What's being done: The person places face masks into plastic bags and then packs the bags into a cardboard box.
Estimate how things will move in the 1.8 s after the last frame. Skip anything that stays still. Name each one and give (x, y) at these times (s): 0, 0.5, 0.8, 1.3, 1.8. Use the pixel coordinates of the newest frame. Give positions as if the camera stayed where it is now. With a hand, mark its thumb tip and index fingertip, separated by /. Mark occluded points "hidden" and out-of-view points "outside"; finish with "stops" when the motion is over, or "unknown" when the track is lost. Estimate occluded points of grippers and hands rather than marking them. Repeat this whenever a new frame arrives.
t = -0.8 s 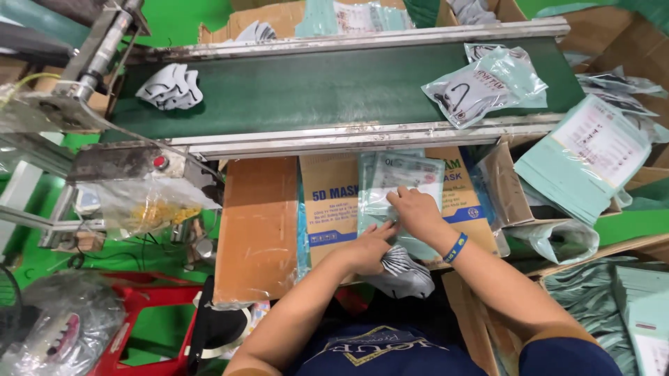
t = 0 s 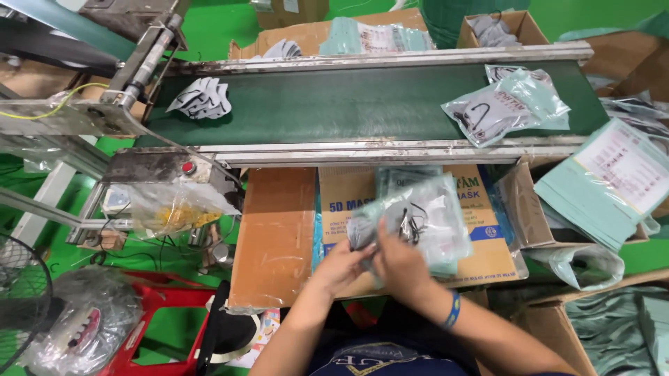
bunch of grey face masks: (385, 226) (428, 322) (407, 315) (399, 309) (467, 125)
clear and teal plastic mask bag: (423, 221) (419, 315) (405, 305) (401, 299) (467, 117)
left hand: (373, 246)/(378, 235) (412, 316)/(415, 304) (389, 294)/(385, 267) (382, 287)/(369, 281) (285, 137)/(268, 103)
right hand: (378, 257)/(381, 220) (402, 301)/(395, 272) (405, 287)/(407, 282) (423, 266)/(420, 259) (499, 130)/(516, 109)

